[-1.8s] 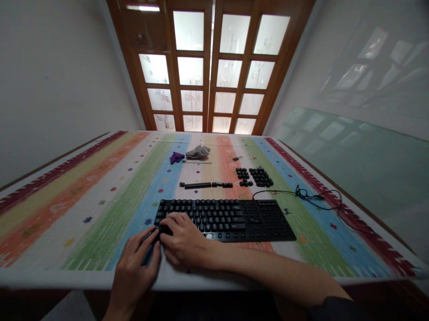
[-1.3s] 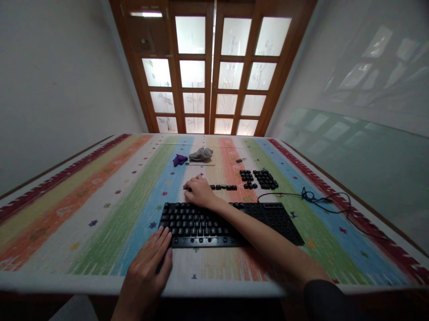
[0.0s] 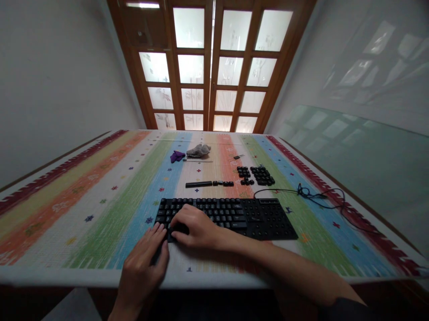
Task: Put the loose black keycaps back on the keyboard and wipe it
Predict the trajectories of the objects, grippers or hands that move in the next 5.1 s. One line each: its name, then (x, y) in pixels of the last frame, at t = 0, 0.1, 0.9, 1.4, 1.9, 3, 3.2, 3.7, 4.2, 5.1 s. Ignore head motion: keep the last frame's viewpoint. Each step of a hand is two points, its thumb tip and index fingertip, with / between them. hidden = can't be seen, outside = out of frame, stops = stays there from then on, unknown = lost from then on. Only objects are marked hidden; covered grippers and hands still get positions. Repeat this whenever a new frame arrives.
black spacebar keycap: (199, 185) (199, 185) (199, 185) (199, 185) (199, 184) (198, 213) (197, 230) (194, 234) stops
left hand: (165, 244)/(169, 230) (164, 244)/(167, 228) (164, 243)/(166, 228) (162, 241)/(161, 225) (173, 231)/(175, 211) (183, 233)/(179, 209) (188, 235)/(190, 218) (187, 236)/(191, 232) stops
right hand: (174, 235)/(173, 231) (173, 239)/(172, 235) (171, 239)/(175, 243) (176, 244)/(172, 238) (205, 189)/(204, 188) (205, 214)/(201, 210) (202, 234)/(200, 230) (199, 237)/(198, 238) (206, 238)/(204, 240) (204, 238)/(204, 240)

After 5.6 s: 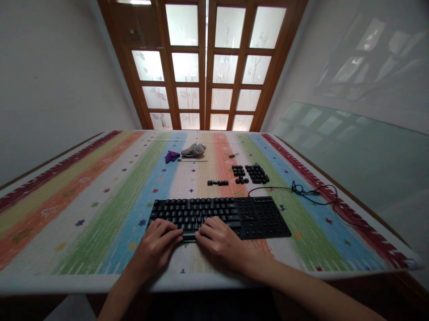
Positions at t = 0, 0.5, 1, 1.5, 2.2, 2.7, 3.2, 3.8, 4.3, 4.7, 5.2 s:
small black keycap: (210, 183) (210, 183) (210, 183) (210, 183) (210, 183) (208, 181) (214, 213) (214, 233) stops
left hand: (178, 236)/(185, 234) (179, 239)/(182, 241) (174, 238)/(178, 236) (175, 240)/(178, 243) (204, 248)/(201, 219) (206, 254)/(200, 221) (206, 241)/(206, 218) (208, 237)/(215, 230) (209, 237)/(216, 231) (210, 236)/(215, 231) (210, 237)/(215, 237)
right hand: (199, 239)/(199, 242) (201, 245)/(199, 245) (210, 237)/(208, 240) (210, 243)/(202, 241) (212, 187)/(209, 185) (210, 183)/(207, 183) (218, 216)/(215, 210) (215, 239)/(214, 240) (218, 239)/(216, 241) (218, 238)/(215, 239) (221, 244)/(213, 240)

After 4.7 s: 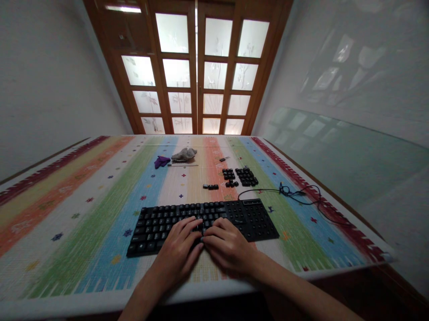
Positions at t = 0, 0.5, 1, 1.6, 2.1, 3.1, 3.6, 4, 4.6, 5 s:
small black keycap: (206, 186) (206, 186) (206, 186) (204, 187) (213, 220) (213, 239) (211, 238) (212, 239) hidden hidden
small black keycap: (211, 187) (211, 187) (211, 187) (211, 187) (211, 187) (211, 187) (211, 187) (211, 187) (207, 186) (215, 198)
left hand: (199, 243)/(204, 238) (199, 244)/(204, 244) (198, 246)/(205, 239) (198, 245)/(206, 239) (202, 241)/(207, 227) (208, 243)/(216, 239) (206, 243)/(211, 244) (207, 244)/(215, 242) stops
right hand: (207, 244)/(204, 246) (210, 250)/(202, 246) (210, 198)/(205, 195) (205, 190)/(204, 187) (217, 226)/(215, 218) (214, 242)/(212, 242) (214, 246)/(211, 247) (213, 205)/(209, 203) (209, 188)/(206, 187) (216, 201)/(210, 192)

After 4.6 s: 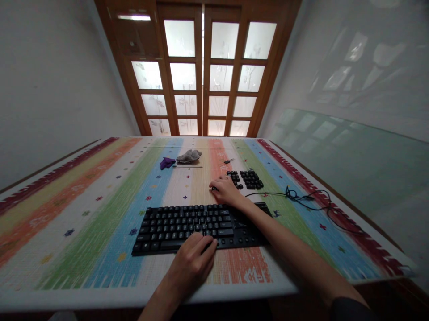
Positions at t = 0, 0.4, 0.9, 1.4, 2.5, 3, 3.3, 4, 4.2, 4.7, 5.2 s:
small black keycap: (212, 188) (219, 200) (223, 234) (221, 237) hidden hidden hidden hidden hidden hidden hidden
small black keycap: (221, 189) (221, 189) (221, 189) (221, 189) (221, 189) (219, 188) (223, 199) (232, 241) stops
left hand: (213, 250)/(220, 245) (213, 248)/(221, 245) (217, 245)/(224, 238) (217, 244)/(223, 238) (223, 252)/(233, 239) (229, 264)/(234, 240) (231, 267)/(232, 235) (224, 251)/(231, 232) (226, 248)/(233, 239) (227, 244)/(234, 236) (227, 244)/(234, 238)
right hand: (214, 191)/(211, 189) (220, 203)/(214, 194) (229, 243)/(220, 230) (225, 243)/(220, 235) (229, 205)/(226, 206) (220, 192)/(218, 191) (225, 201)/(222, 200) (237, 246)/(232, 242) (235, 246)/(229, 245) (239, 242)/(231, 245) (238, 243)/(231, 243)

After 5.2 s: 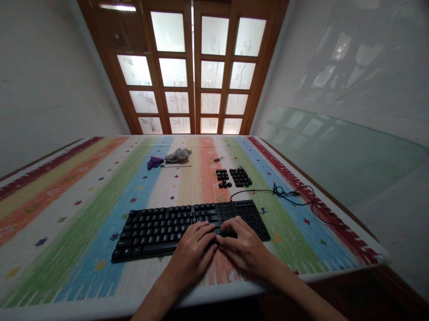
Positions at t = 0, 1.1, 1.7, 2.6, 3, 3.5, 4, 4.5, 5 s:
small square black keycap: (225, 185) (225, 185) (224, 185) (225, 188) (236, 230) (232, 238) stops
left hand: (213, 244)/(220, 238) (225, 260)/(226, 231) (226, 263)/(226, 233) (224, 257)/(226, 234) (222, 252)/(227, 231) (226, 254)/(230, 233) stops
right hand: (223, 243)/(216, 243) (228, 187)/(225, 185) (229, 187)/(222, 186) (228, 190)/(227, 187) (238, 234)/(236, 228) (237, 241)/(234, 239) (236, 241)/(233, 245) (238, 240)/(236, 243) (237, 240)/(237, 245)

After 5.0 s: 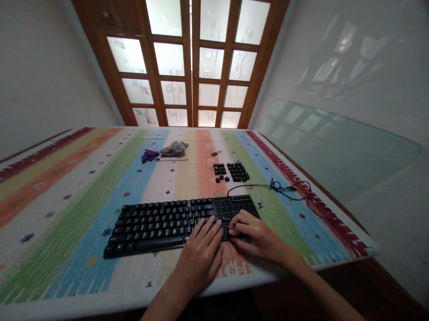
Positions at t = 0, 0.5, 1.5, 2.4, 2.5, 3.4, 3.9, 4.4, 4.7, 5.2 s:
small square black keycap: (227, 179) (227, 179) (227, 179) (227, 179) (227, 179) (227, 179) (227, 179) (230, 193) (238, 235) (238, 233)
right hand: (233, 236)/(233, 240) (233, 237)/(230, 242) (235, 236)/(230, 239) (236, 236)/(227, 233) (236, 235)/(228, 232) (233, 236)/(230, 239) (230, 180)/(226, 178) (231, 196)/(231, 194) (240, 238)/(238, 235) (238, 235)/(241, 240)

